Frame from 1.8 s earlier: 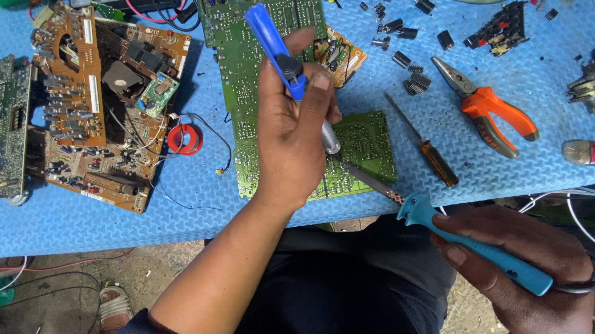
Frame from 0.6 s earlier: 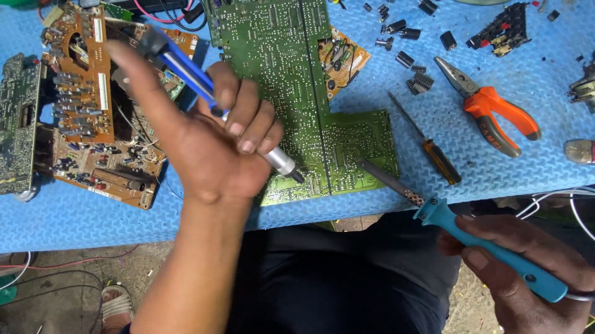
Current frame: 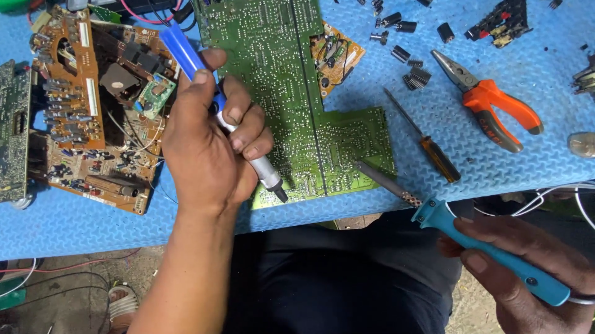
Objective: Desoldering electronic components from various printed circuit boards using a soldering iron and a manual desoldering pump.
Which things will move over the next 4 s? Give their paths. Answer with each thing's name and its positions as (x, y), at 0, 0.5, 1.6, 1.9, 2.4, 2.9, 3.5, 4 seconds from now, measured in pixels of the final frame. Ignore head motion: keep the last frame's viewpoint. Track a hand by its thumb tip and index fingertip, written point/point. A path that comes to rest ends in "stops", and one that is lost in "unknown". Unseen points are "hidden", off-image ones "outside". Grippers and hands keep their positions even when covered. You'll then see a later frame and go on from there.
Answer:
blue and silver desoldering pump: (223, 111) (237, 106) (230, 107) (231, 94) (240, 85) (287, 97) (308, 102) (266, 94)
teal-handled soldering iron: (458, 229) (449, 229) (446, 230) (445, 230) (444, 229) (443, 229) (443, 230) (457, 229)
left hand: (203, 75)/(221, 60) (250, 87)/(231, 50) (244, 91)/(225, 48) (237, 76)/(238, 39) (248, 70)/(259, 51) (313, 84)/(302, 50) (335, 96)/(328, 64) (280, 75)/(268, 35)
right hand: (470, 255)/(467, 217) (461, 255)/(460, 219) (455, 252)/(440, 220) (457, 253)/(440, 219) (453, 253)/(437, 217) (454, 255)/(436, 220) (454, 254)/(438, 220) (471, 251)/(462, 217)

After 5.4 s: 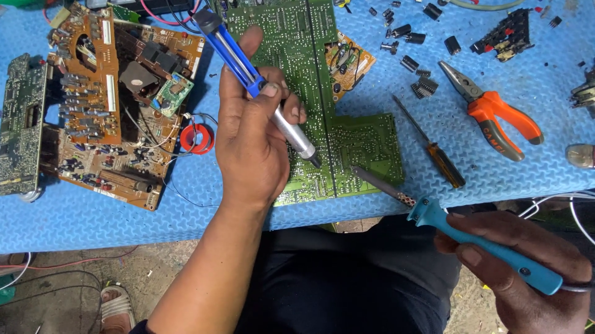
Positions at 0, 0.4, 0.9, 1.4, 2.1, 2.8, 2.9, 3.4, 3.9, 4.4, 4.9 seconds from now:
blue and silver desoldering pump: (263, 97) (266, 95) (275, 96) (268, 91) (261, 89) (256, 90) (256, 91) (273, 89) (262, 70) (280, 73) (312, 86)
teal-handled soldering iron: (452, 227) (459, 225) (474, 227) (461, 221) (463, 222) (458, 219) (457, 217) (455, 215) stops
left hand: (275, 89)/(254, 35) (277, 85)/(254, 36) (287, 84)/(249, 38) (277, 70)/(267, 41) (272, 68)/(266, 42) (268, 71)/(261, 44) (267, 71)/(260, 44) (289, 69)/(280, 39) outside/(265, 92) (291, 53)/(287, 25) (336, 74)/(315, 25)
right hand: (465, 249)/(459, 216) (473, 244)/(464, 209) (491, 247)/(480, 217) (474, 241)/(464, 210) (478, 245)/(468, 210) (470, 244)/(454, 209) (470, 243)/(453, 207) (466, 240)/(448, 205) stops

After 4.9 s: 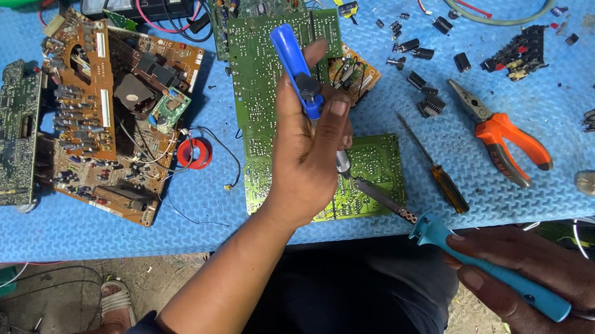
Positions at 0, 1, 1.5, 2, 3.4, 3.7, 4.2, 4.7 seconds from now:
blue and silver desoldering pump: (313, 110) (292, 104) (269, 98) (278, 104) (257, 103) (295, 105) (319, 110) (297, 98)
teal-handled soldering iron: (456, 245) (468, 242) (463, 240) (457, 244) (457, 243) (455, 244) (454, 244) (463, 240)
left hand: (339, 100)/(318, 47) (315, 93)/(296, 48) (281, 82)/(258, 33) (293, 89)/(271, 38) (246, 76)/(261, 59) (315, 91)/(291, 45) (341, 101)/(324, 50) (320, 85)/(291, 44)
right hand: (467, 273)/(449, 231) (480, 263)/(468, 232) (477, 264)/(468, 226) (472, 264)/(460, 233) (472, 266)/(459, 231) (471, 266)/(455, 232) (470, 267)/(455, 234) (478, 266)/(466, 230)

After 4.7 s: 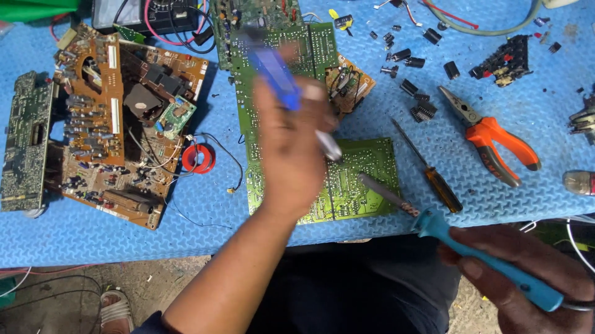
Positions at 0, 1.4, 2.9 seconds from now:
blue and silver desoldering pump: (296, 104) (264, 189) (231, 173)
teal-handled soldering iron: (456, 238) (450, 241) (537, 213)
left hand: (317, 92)/(289, 54) (297, 225)/(278, 156) (238, 190)/(231, 142)
right hand: (470, 263)/(458, 229) (470, 271)/(463, 231) (575, 265)/(568, 223)

